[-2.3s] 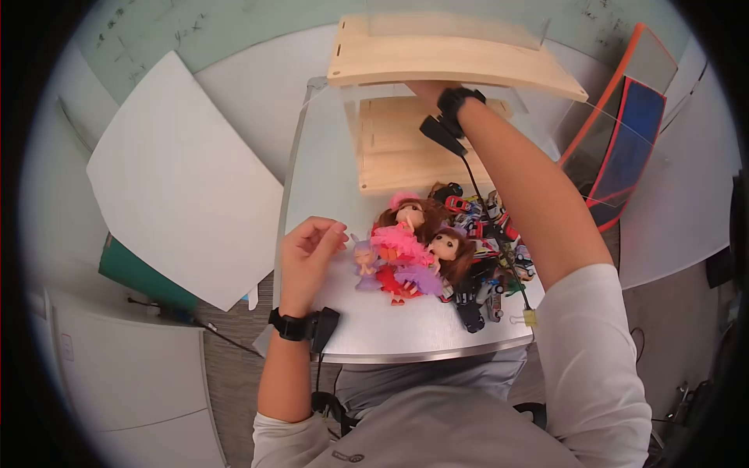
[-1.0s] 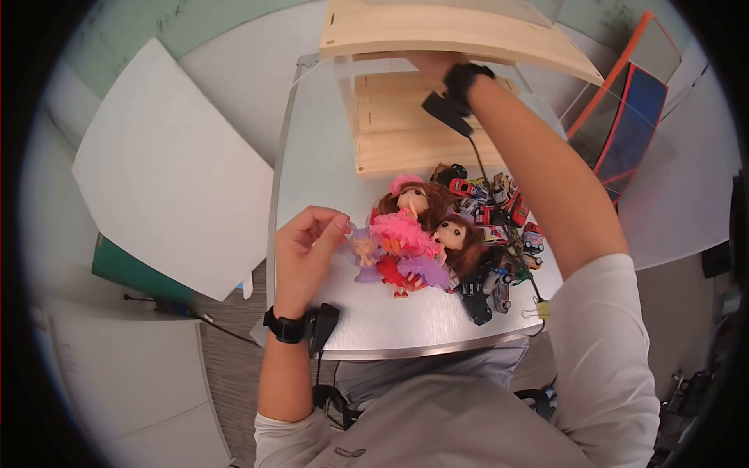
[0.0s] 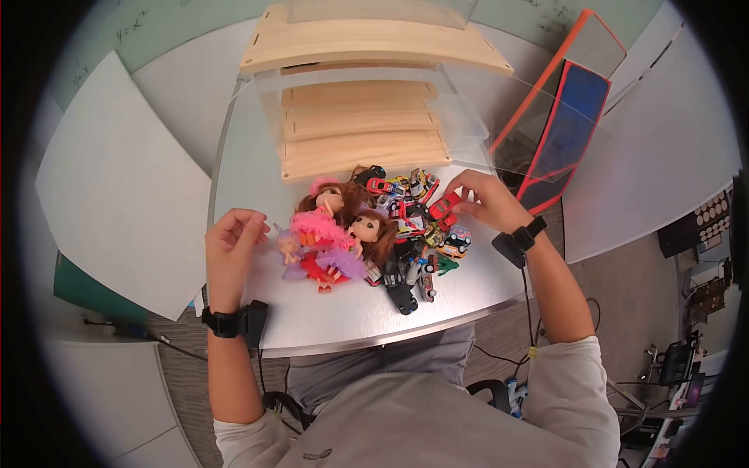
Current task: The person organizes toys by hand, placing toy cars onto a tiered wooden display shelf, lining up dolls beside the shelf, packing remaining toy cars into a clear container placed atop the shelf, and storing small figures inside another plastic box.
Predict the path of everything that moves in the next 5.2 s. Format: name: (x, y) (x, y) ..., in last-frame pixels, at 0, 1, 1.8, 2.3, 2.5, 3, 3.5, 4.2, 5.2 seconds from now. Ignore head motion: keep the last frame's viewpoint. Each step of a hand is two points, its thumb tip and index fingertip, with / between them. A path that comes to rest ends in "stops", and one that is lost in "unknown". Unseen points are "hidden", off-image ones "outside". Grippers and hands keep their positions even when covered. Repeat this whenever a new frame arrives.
doll in pink dress: (321, 220) (321, 220) (321, 220) (321, 220) (321, 220) (321, 220) (321, 220) (307, 219) (269, 204)
red and blue toy race car: (380, 186) (380, 186) (380, 186) (380, 186) (380, 186) (384, 169) (397, 170) (380, 182) (380, 182)
left hand: (257, 215)/(264, 221) (259, 216)/(264, 221) (261, 217)/(267, 220) (261, 219)/(263, 220) (260, 218)/(265, 219) (260, 218)/(263, 219) (309, 274)/(305, 211) (305, 260)/(301, 216) (270, 222)/(255, 195)
right hand: (459, 210)/(448, 190) (353, 54)/(354, 41) (355, 46)/(359, 38) (368, 82)/(364, 60) (399, 180)/(387, 160) (407, 175)/(394, 157) (414, 176)/(405, 163) (433, 187)/(428, 176) (454, 185)/(445, 180)

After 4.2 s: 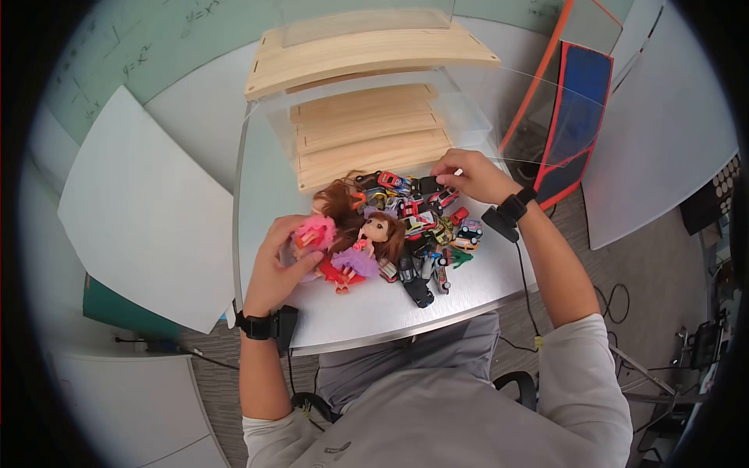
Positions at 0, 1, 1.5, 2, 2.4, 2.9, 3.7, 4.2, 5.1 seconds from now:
doll in pink dress: (321, 225) (286, 214) (285, 215) (284, 227) stops
orange toy car: hidden (343, 202) (343, 202) (341, 203) (338, 162) hidden hidden hidden hidden
red and white patterned toy car: hidden (449, 181) (417, 174) (416, 174) (415, 174) (414, 173) (414, 173) (414, 173) (425, 167)
left hand: (322, 263)/(315, 222) (288, 230)/(272, 207) (288, 231)/(274, 204) (282, 233)/(274, 229) (278, 231)/(275, 224) (282, 229)/(278, 223) (284, 228)/(278, 223) (282, 230)/(275, 217) (285, 229)/(277, 215)
right hand: (440, 183)/(434, 173) (458, 179)/(450, 175) (421, 179)/(422, 164) (352, 208)/(350, 195) (350, 170)/(338, 152) (391, 71)/(390, 63) (391, 65)/(388, 61) (418, 130)/(411, 111) (436, 178)/(422, 155)

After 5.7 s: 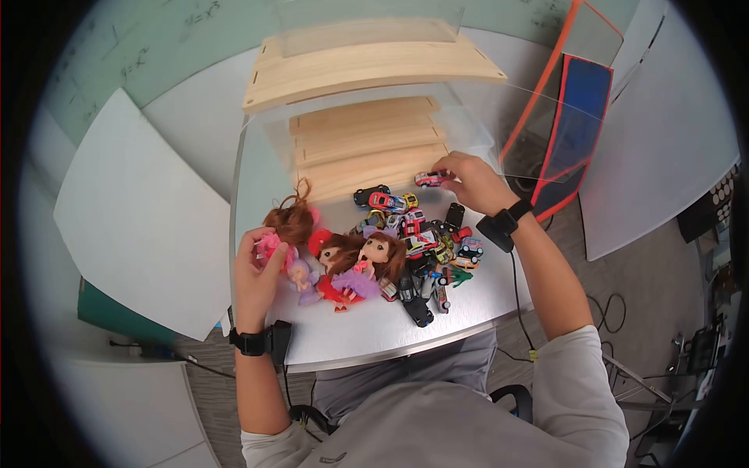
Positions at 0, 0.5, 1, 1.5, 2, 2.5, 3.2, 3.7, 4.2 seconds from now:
silver and yellow toy car: (454, 216) (454, 216) (454, 216) (454, 216) (453, 209) (455, 194) (312, 112) (303, 117) (302, 118)
right hand: (445, 186)/(435, 170) (416, 64)/(414, 51) (417, 59)/(413, 47) (436, 102)/(417, 90) (461, 217)/(450, 205) (461, 188)/(464, 184) (317, 113)/(319, 102) (316, 121)/(313, 105) (331, 136)/(335, 122)

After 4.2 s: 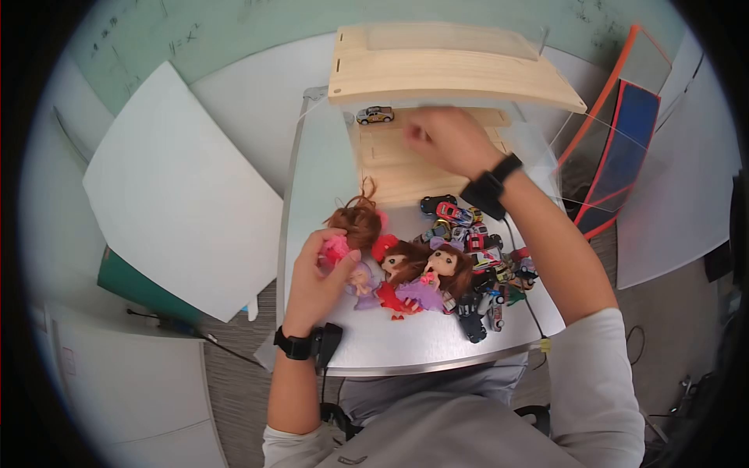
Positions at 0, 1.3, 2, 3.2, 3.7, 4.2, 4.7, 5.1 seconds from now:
red and blue toy race car: (454, 214) (414, 111) stops
blue toy car with black underside: (435, 205) (435, 205) (435, 205) (476, 163) (476, 121) (455, 111) stops
right hand: (408, 139)/(413, 125) (422, 117)/(417, 98) (422, 116)/(420, 96) (467, 168)/(468, 167) (473, 129)/(466, 119) (458, 118)/(458, 97) (458, 117)/(455, 102) (459, 118)/(455, 102)

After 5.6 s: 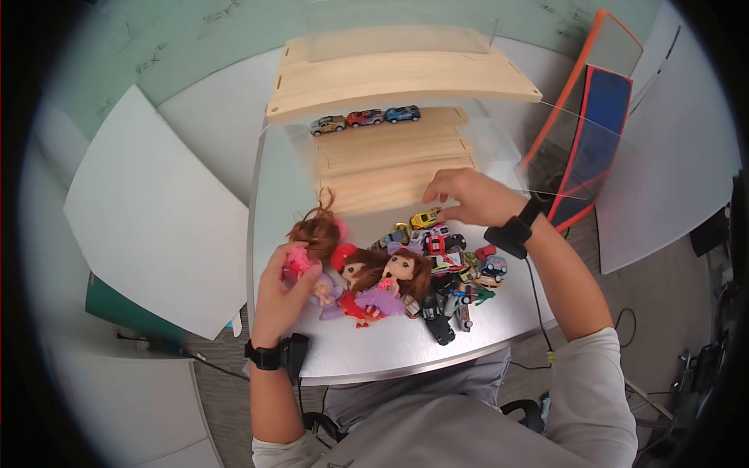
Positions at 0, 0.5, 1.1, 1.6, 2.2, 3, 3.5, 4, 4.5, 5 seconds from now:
yellow toy car: (427, 218) (435, 209) (441, 147) (439, 110) stops
white and pink toy car: hidden (435, 233) (435, 233) (435, 233) (435, 233) (430, 234) (426, 235) (424, 232) (431, 220) (372, 160)
right hand: (441, 215)/(430, 200) (449, 217)/(443, 201) (459, 159)/(452, 140) (457, 112)/(447, 97) (453, 119)/(442, 106) (442, 229)/(419, 216) (446, 235)/(433, 226) (441, 231)/(437, 218) (446, 224)/(443, 209) (387, 166)/(387, 151)

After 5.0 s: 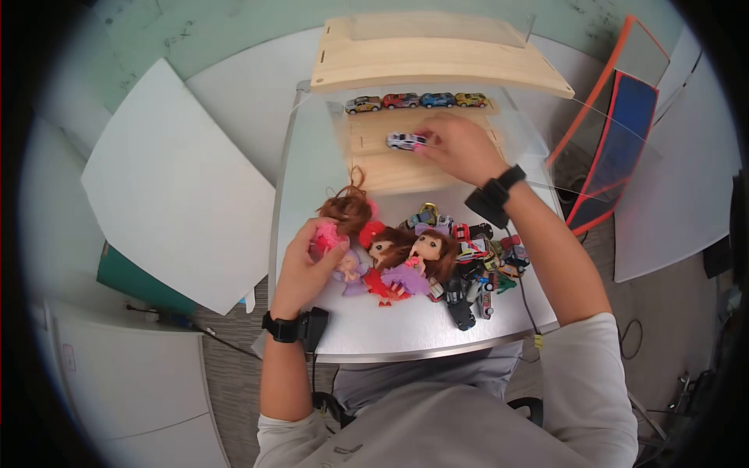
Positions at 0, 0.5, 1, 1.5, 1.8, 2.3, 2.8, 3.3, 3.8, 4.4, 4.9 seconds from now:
white and pink toy car: (406, 142) (369, 137) stops
green and gray toy car: (419, 220) (419, 220) (419, 220) (418, 221) (416, 196) (416, 130) (407, 133) stops
gold and black toy car: (429, 212) (429, 212) (429, 212) (429, 212) (429, 212) (429, 212) (429, 212) (429, 212) (428, 214) (448, 182) (454, 127)
right hand: (421, 149)/(422, 134) (381, 142)/(384, 131) (402, 144)/(391, 130) (430, 230)/(410, 216) (428, 209)/(416, 189) (425, 140)/(423, 123) (418, 142)/(413, 123) (417, 143)/(413, 123) (429, 217)/(424, 199) (450, 172)/(450, 168) (460, 132)/(458, 117)

